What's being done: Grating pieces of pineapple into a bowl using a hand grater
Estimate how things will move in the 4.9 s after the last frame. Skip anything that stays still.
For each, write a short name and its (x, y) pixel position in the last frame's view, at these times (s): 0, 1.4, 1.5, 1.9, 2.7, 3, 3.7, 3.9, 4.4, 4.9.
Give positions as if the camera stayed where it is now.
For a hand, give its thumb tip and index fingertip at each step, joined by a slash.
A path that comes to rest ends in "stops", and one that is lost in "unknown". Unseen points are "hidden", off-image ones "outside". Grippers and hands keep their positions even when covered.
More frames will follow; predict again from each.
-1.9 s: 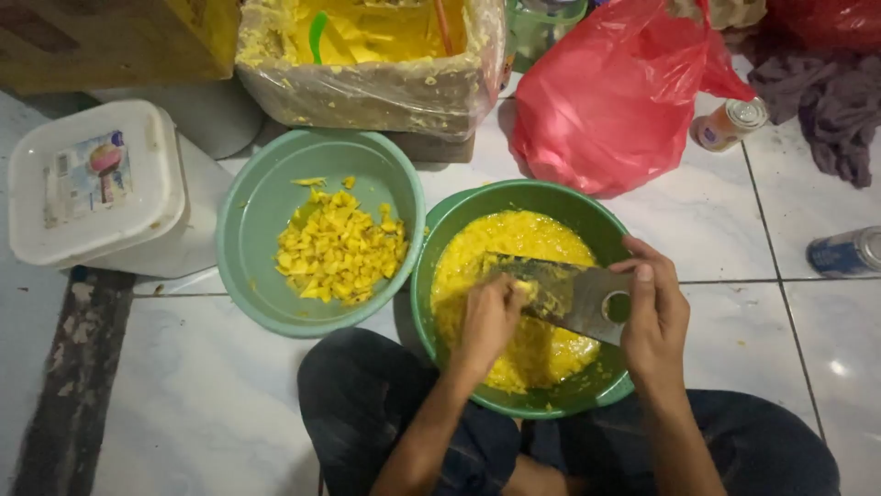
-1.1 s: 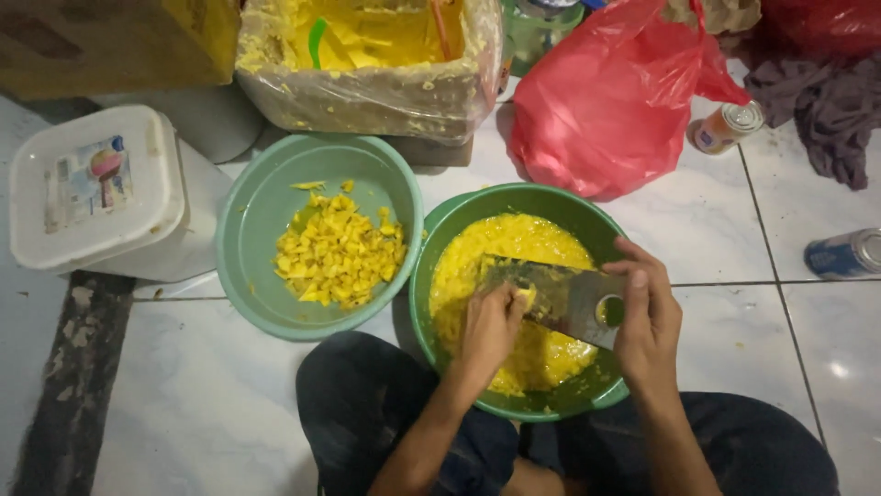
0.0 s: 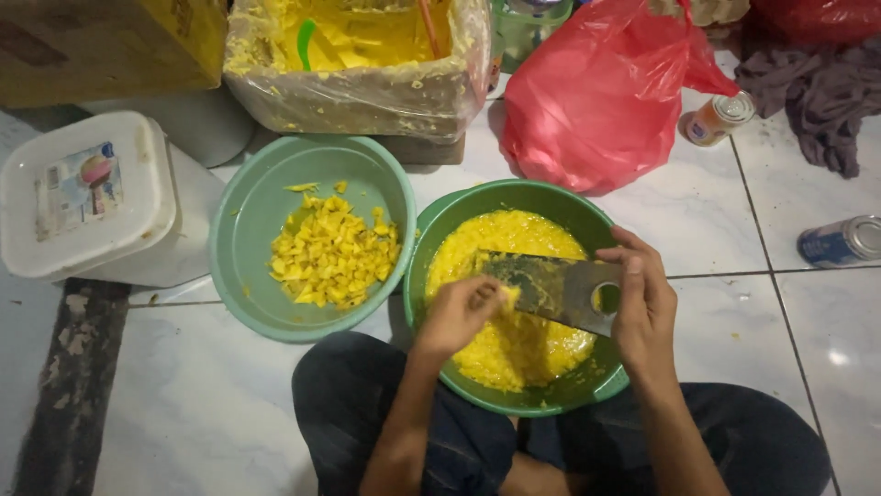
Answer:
small yellow pineapple piece: (509, 295) (495, 270) (509, 266) (521, 329) (487, 276) (537, 285) (511, 271) (539, 288) (539, 297) (539, 303)
left hand: (500, 300)/(503, 292) (492, 267)/(490, 267) (506, 264)/(504, 259) (519, 328)/(523, 326) (486, 271)/(485, 278) (537, 282)/(529, 286) (505, 276)/(509, 281) (535, 284)/(532, 289) (528, 299)/(524, 299) (536, 305)/(534, 309)
right hand: (638, 260)/(598, 253) (630, 256)/(588, 250) (627, 255)/(586, 249) (645, 256)/(598, 252) (641, 256)/(597, 251) (637, 258)/(593, 254) (643, 262)/(598, 257) (644, 260)/(599, 253) (634, 275)/(599, 270) (633, 274)/(582, 263)

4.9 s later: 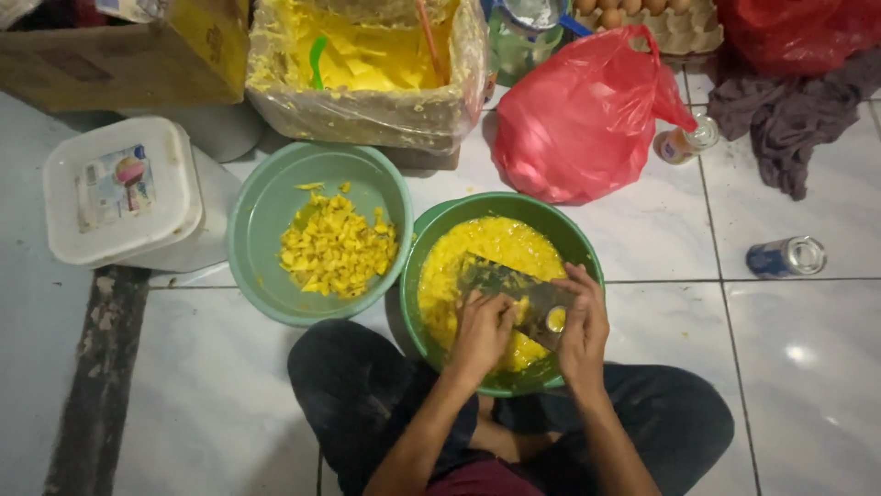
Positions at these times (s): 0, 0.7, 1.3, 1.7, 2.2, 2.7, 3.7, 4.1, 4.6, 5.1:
small yellow pineapple piece: (518, 310) (507, 324) (501, 311) (497, 303) (493, 295) (495, 302) (501, 292) (498, 291) (502, 300) (504, 300)
left hand: (515, 312)/(514, 315) (497, 323)/(500, 320) (439, 319)/(438, 313) (437, 325)/(439, 330) (500, 301)/(494, 294) (489, 304)/(494, 305) (497, 299)/(497, 297) (493, 293)/(498, 287) (502, 308)/(503, 303) (508, 306)/(509, 292)
right hand: (587, 294)/(550, 282) (591, 282)/(556, 268) (579, 281)/(552, 268) (583, 283)/(556, 271) (587, 285)/(559, 273) (583, 282)/(555, 269) (578, 283)/(558, 271) (575, 277)/(554, 263) (569, 274)/(547, 260) (572, 274)/(547, 259)

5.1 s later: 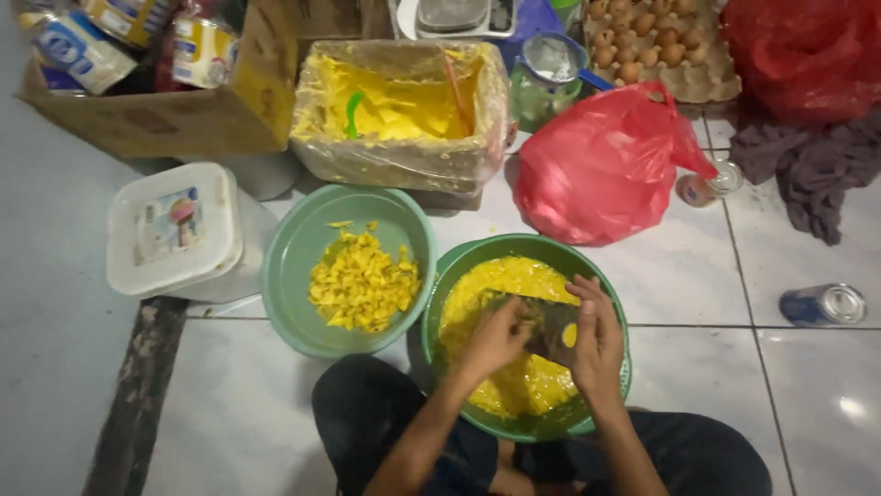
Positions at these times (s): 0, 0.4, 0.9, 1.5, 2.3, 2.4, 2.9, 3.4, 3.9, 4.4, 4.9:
small yellow pineapple piece: (524, 324) (526, 332) (535, 348) hidden hidden hidden hidden hidden hidden hidden hidden
small yellow pineapple piece: hidden hidden hidden hidden hidden hidden hidden (497, 333) (524, 310) (525, 307) (535, 309)
left hand: (528, 329)/(529, 316) (520, 337)/(522, 323) (535, 361)/(535, 339) (502, 368)/(504, 351) (520, 361)/(516, 354) (525, 349)/(527, 340) (525, 370)/(516, 362) (497, 339)/(499, 328) (518, 312)/(520, 306) (519, 297)/(526, 302) (507, 306)/(507, 303)
right hand: (590, 300)/(566, 284) (599, 297)/(569, 281) (599, 297)/(569, 283) (625, 276)/(589, 269) (617, 270)/(581, 268) (618, 271)/(581, 271) (619, 272)/(583, 271) (619, 280)/(585, 278) (621, 283)/(586, 280) (620, 284)/(585, 285) (622, 287)/(591, 277)

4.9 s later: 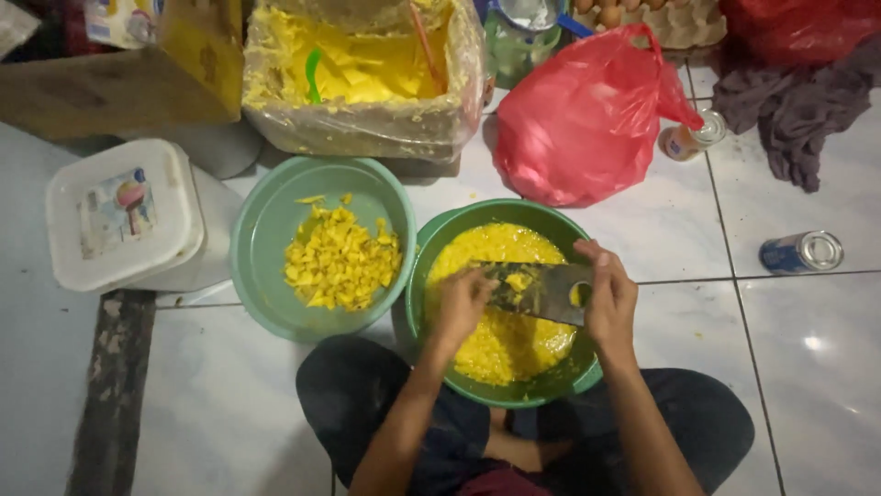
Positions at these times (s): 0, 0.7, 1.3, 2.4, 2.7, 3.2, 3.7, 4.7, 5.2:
small yellow pineapple piece: (518, 281) (521, 289) (501, 298) (496, 298) (492, 299) (503, 304) (494, 296) (504, 293) (501, 298)
left hand: (489, 281)/(489, 277) (520, 294)/(519, 285) (501, 297)/(504, 292) (495, 295)/(499, 292) (491, 302)/(494, 298) (496, 319)/(501, 293) (490, 301)/(496, 284) (502, 295)/(508, 288) (500, 297)/(504, 294)

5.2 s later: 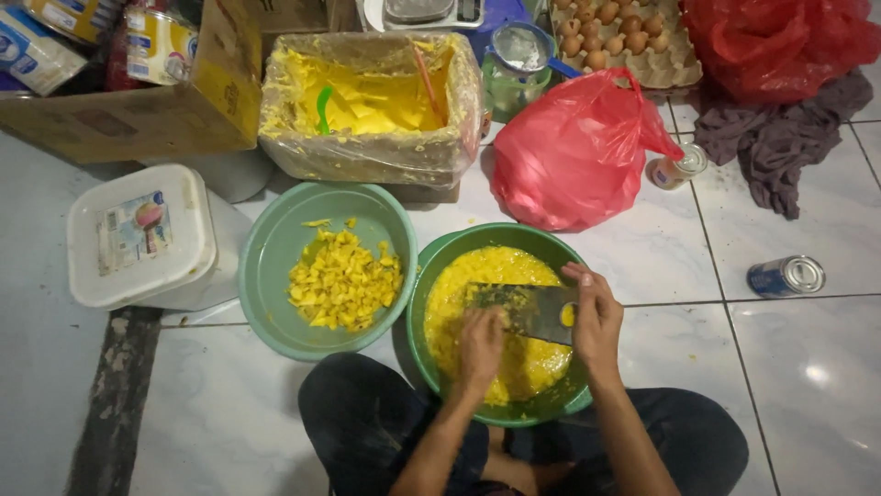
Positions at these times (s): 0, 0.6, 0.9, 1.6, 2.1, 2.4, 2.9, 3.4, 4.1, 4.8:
small yellow pineapple piece: (501, 316) (499, 316) (504, 318) (498, 313) (485, 313) (479, 316) (502, 316) (482, 318) stops
left hand: (500, 315)/(504, 312) (492, 317)/(498, 310) (496, 316)/(504, 310) (494, 319)/(498, 309) (479, 314)/(489, 313) (471, 316)/(482, 316) (501, 320)/(508, 314) (478, 320)/(482, 313) (485, 319)/(486, 313) (484, 326)/(485, 314)

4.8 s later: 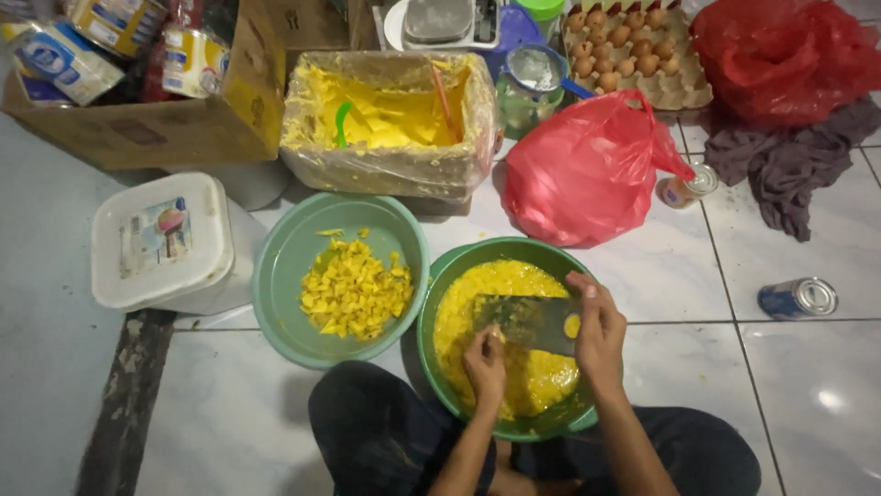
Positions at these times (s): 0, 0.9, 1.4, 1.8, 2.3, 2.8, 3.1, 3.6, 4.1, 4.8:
left hand: (493, 339)/(495, 327) (514, 341)/(516, 330) (505, 328)/(505, 319) (488, 329)/(496, 327) (362, 296)/(347, 287) (361, 301)/(360, 300) (393, 288)/(397, 270) (382, 271)/(382, 263) (445, 338)/(444, 326) (412, 312)/(414, 301)

